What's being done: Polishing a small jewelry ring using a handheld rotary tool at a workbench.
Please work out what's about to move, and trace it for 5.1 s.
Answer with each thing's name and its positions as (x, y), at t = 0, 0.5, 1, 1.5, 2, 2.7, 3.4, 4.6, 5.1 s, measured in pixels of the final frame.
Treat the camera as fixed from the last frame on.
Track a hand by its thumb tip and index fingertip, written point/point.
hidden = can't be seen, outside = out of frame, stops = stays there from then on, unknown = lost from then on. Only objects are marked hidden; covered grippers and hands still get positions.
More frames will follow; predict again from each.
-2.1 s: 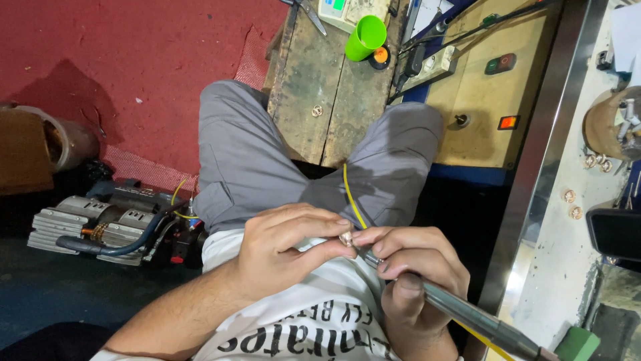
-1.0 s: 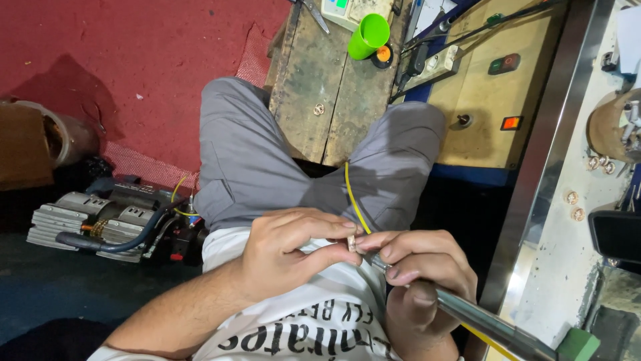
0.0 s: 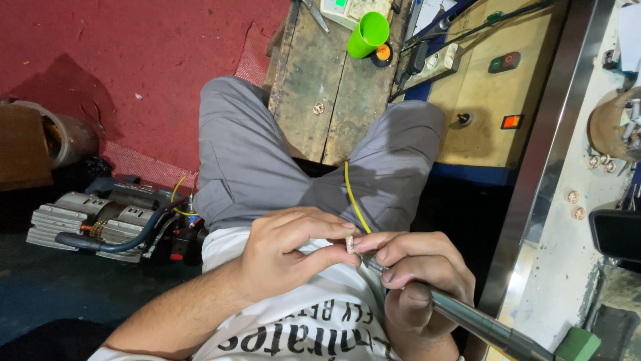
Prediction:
metal rotary tool with yellow hose: (454, 310) (451, 309) (449, 308) (449, 305) (449, 305) (455, 304) (466, 299) (452, 306) (450, 306)
left hand: (357, 264)/(350, 234) (356, 257)/(345, 232) (356, 259)/(343, 231) (355, 259)/(344, 231) (356, 259)/(345, 230) (356, 263)/(348, 230) (356, 256)/(351, 219) (357, 260)/(349, 233) (356, 259)/(349, 236)
right hand: (423, 297)/(392, 279) (416, 293)/(388, 276) (417, 293)/(385, 275) (418, 290)/(386, 272) (418, 292)/(387, 272) (423, 289)/(391, 271) (446, 289)/(427, 279) (424, 302)/(388, 272) (426, 299)/(389, 269)

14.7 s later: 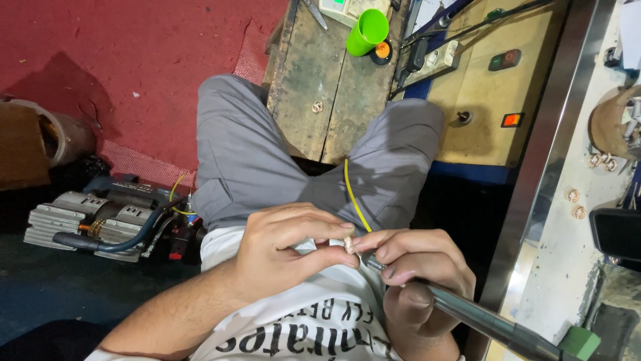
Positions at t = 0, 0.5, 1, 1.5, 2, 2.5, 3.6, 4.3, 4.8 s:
metal rotary tool with yellow hose: (455, 306) (453, 306) (451, 306) (449, 304) (452, 303) (451, 304) (458, 300) stops
left hand: (356, 262)/(349, 236) (353, 261)/(350, 236) (354, 256)/(347, 237) (351, 256)/(347, 235) (354, 255)/(351, 235) (353, 255)/(348, 234) (353, 261)/(350, 236) (359, 261)/(353, 222) (355, 271)/(346, 236)
right hand: (425, 298)/(390, 275) (425, 298)/(391, 275) (421, 299)/(388, 277) (420, 298)/(389, 274) (424, 294)/(391, 272) (421, 294)/(388, 275) (424, 291)/(391, 276) (440, 287)/(402, 270) (429, 296)/(391, 272)

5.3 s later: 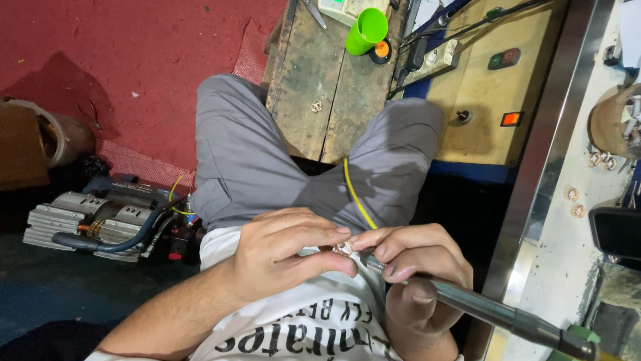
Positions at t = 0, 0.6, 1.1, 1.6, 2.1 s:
small rose-gold ring: (343, 248) (341, 247) (343, 245) (335, 240) (335, 233)
metal rotary tool with yellow hose: (461, 300) (459, 300) (459, 300) (435, 278) (406, 269)
left hand: (353, 271)/(344, 235) (354, 273)/(340, 237) (352, 271)/(342, 235) (346, 246)/(336, 235) (346, 253)/(347, 255)
right hand: (430, 296)/(391, 274) (427, 297)/(391, 276) (426, 299)/(389, 274) (419, 262)/(421, 257) (356, 255)/(394, 248)

